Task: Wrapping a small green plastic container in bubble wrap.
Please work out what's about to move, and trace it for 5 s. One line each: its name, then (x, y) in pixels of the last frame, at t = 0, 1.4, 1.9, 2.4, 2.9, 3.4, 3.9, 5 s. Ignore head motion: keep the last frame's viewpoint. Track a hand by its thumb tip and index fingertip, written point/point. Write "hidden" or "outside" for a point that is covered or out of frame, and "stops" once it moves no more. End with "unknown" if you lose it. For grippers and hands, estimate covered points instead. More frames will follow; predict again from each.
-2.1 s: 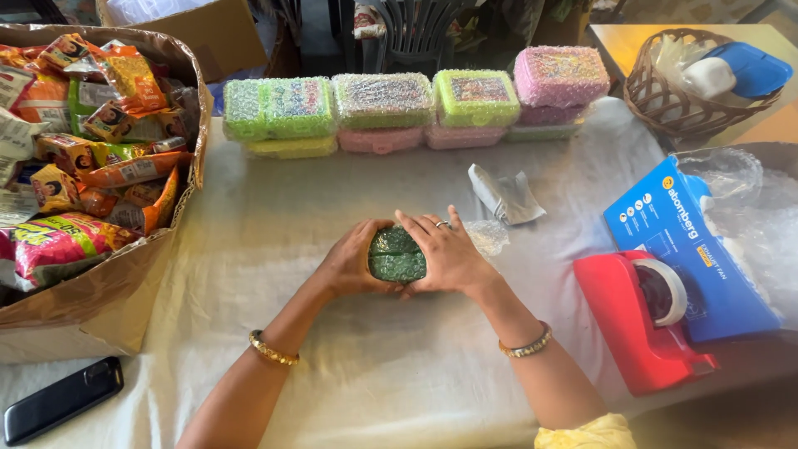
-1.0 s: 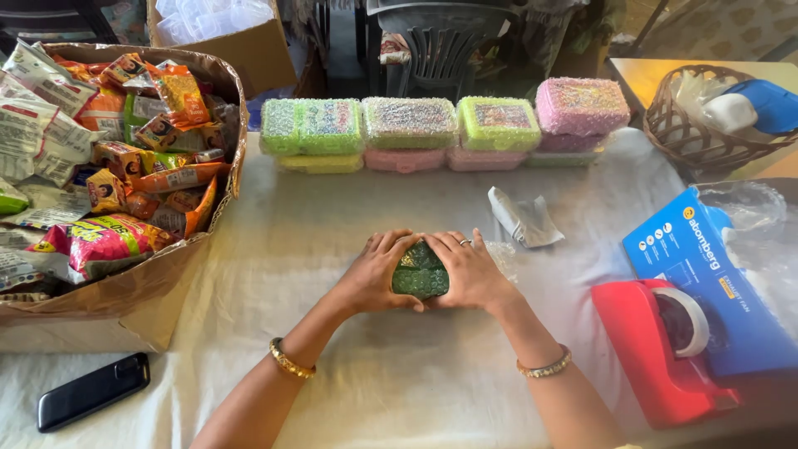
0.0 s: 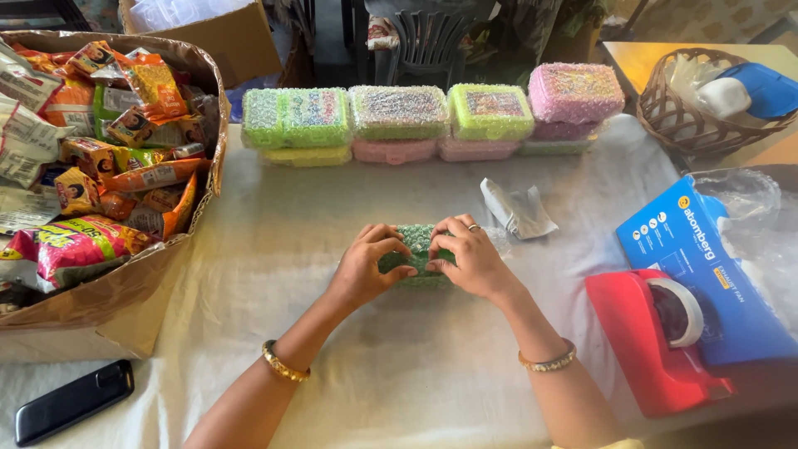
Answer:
green container in bubble wrap: (418, 253) (434, 249) stops
left hand: (414, 273)/(405, 254) (418, 259)/(426, 236) (420, 261)/(428, 237) (415, 261)/(422, 236) (414, 259)/(420, 236) (420, 260)/(424, 236) stops
right hand: (427, 270)/(435, 256) (653, 298)/(649, 289) (720, 355)/(720, 360) (769, 387)/(756, 387) (705, 438)/(700, 429) (454, 286)/(447, 278) (447, 264)/(436, 252) (448, 266)/(435, 252)

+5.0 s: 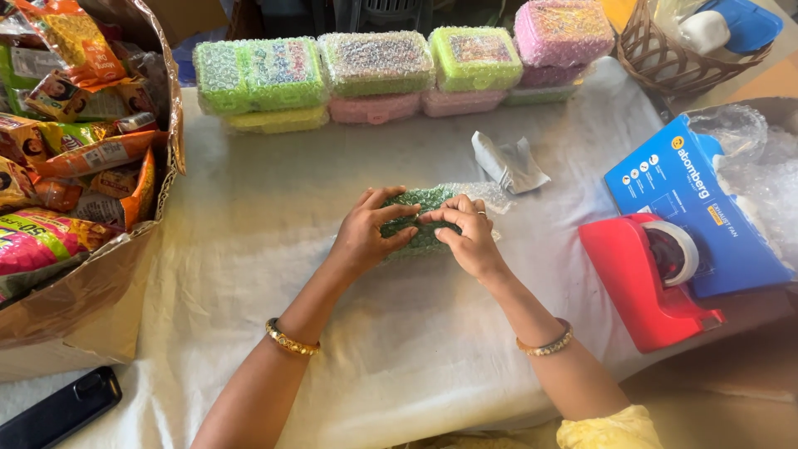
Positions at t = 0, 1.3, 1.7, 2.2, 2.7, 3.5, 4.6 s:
green container in bubble wrap: (421, 220) (422, 221) (420, 222) (422, 220) (407, 244) (414, 242) (430, 206)
left hand: (414, 232)/(416, 207) (414, 234)/(408, 215) (414, 235)/(401, 200) (412, 236)/(407, 199) (361, 195)/(355, 191) (340, 191)/(345, 180) (386, 209)/(390, 194)
right hand: (438, 236)/(423, 221) (422, 214)/(437, 211) (436, 217)/(426, 211) (450, 215)/(468, 224) (420, 233)/(423, 201) (454, 243)/(410, 209) (444, 237)/(445, 203)

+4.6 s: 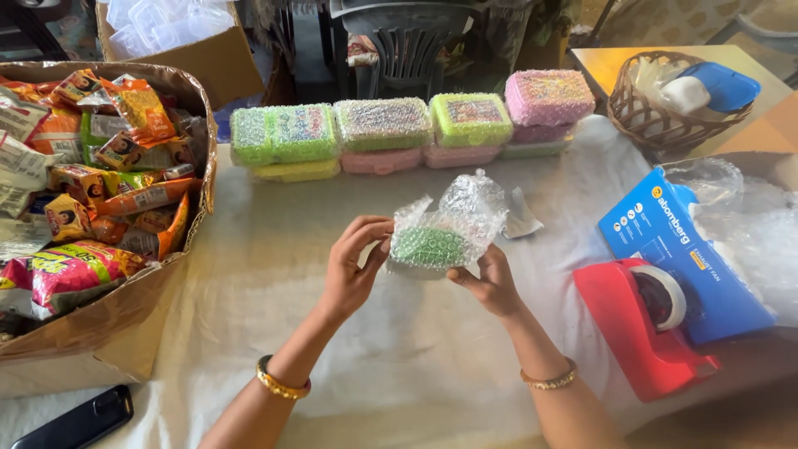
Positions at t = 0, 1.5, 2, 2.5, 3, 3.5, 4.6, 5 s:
green container in bubble wrap: (431, 243) (425, 275) (423, 279) (425, 284) (440, 273) (438, 272) (440, 270) (443, 281)
left hand: (390, 245)/(393, 232) (404, 253)/(401, 251) (396, 251)/(396, 248) (409, 260)/(406, 248) (425, 278)/(416, 244) (410, 275)/(424, 261) (425, 283)/(434, 235) (440, 292)/(438, 251)
right hand: (446, 273)/(448, 241) (418, 314)/(424, 274) (428, 302)/(430, 285) (430, 304)/(426, 291) (442, 277)/(451, 264) (444, 275)/(450, 267) (447, 279)/(452, 276) (446, 283)/(454, 263)

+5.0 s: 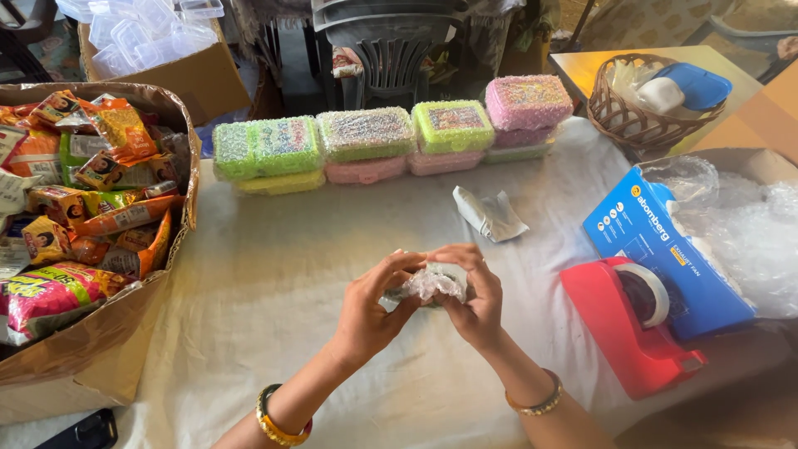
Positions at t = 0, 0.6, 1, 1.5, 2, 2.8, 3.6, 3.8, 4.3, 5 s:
green container in bubble wrap: (426, 284) (426, 288) (423, 290) (415, 292) (411, 241) (395, 255) (398, 253) (398, 251) (399, 253) (393, 254)
left hand: (424, 296)/(420, 255) (405, 288)/(420, 257) (409, 298)/(411, 285) (418, 308)/(405, 267) (405, 256)/(396, 248) (404, 294)/(395, 268) (403, 298)/(391, 290) (405, 296)/(394, 288) (408, 294)/(387, 249) (408, 284)/(364, 234)
right hand: (430, 286)/(436, 266) (428, 281)/(438, 277) (430, 284)/(435, 281) (428, 286)/(434, 286) (423, 240)/(430, 241) (408, 295)/(417, 290) (403, 287)/(414, 280) (409, 286)/(422, 283) (406, 279)/(435, 228) (394, 302)/(412, 237)

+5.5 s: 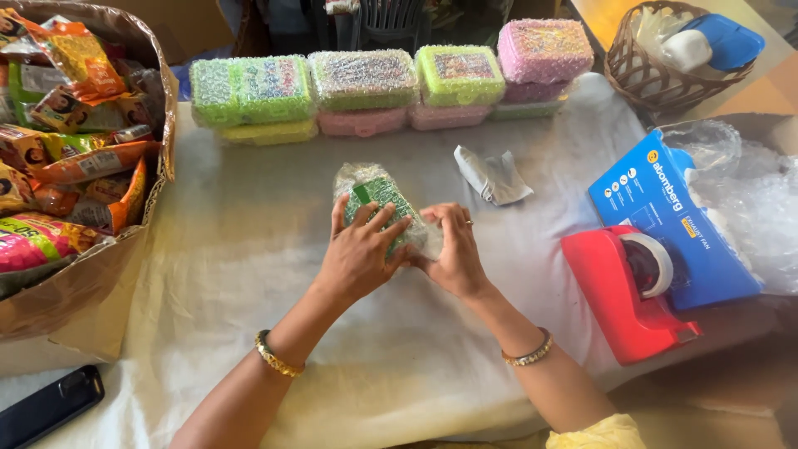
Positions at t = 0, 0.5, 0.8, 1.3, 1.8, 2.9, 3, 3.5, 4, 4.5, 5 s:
green container in bubble wrap: (384, 216) (390, 230) (389, 239) (394, 267) (406, 270) (410, 270) (410, 272) (408, 276) stops
left hand: (409, 250)/(409, 220) (404, 232)/(406, 193) (383, 215)/(368, 216) (404, 230)/(410, 184) (406, 218)/(405, 207) (405, 213)/(408, 213) (405, 211)/(408, 213) (393, 208)/(405, 213) (394, 220)/(411, 206) (387, 223)/(408, 187) (397, 238)/(397, 215)
right hand: (403, 261)/(424, 212) (390, 277)/(411, 240) (442, 244)/(423, 216) (424, 237)/(425, 206) (422, 231)/(432, 194) (419, 213)/(424, 215) (418, 216)/(423, 216) (413, 241)/(409, 229) (417, 241)/(407, 233) (414, 226)/(411, 199) (419, 225)/(413, 223)

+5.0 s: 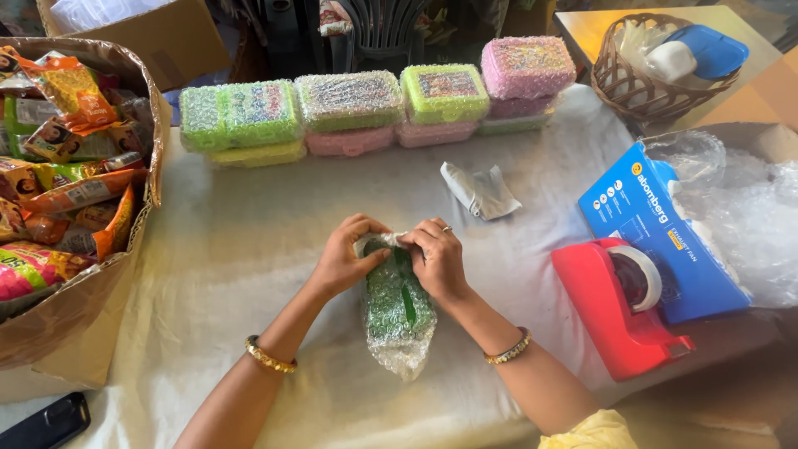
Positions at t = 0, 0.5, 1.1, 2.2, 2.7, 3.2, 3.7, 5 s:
left hand: (387, 254)/(387, 232) (386, 253)/(388, 217) (384, 245)/(388, 220) (389, 236)/(399, 222) (381, 249)/(394, 209) (375, 256)/(386, 228) (374, 289)/(383, 256) (363, 281)/(361, 269)
right hand: (409, 241)/(402, 239) (407, 244)/(408, 225) (399, 241)/(403, 240) (389, 270)/(387, 253) (409, 253)/(402, 232) (411, 244)/(403, 243) (411, 256)/(394, 247) (383, 323)/(380, 262)

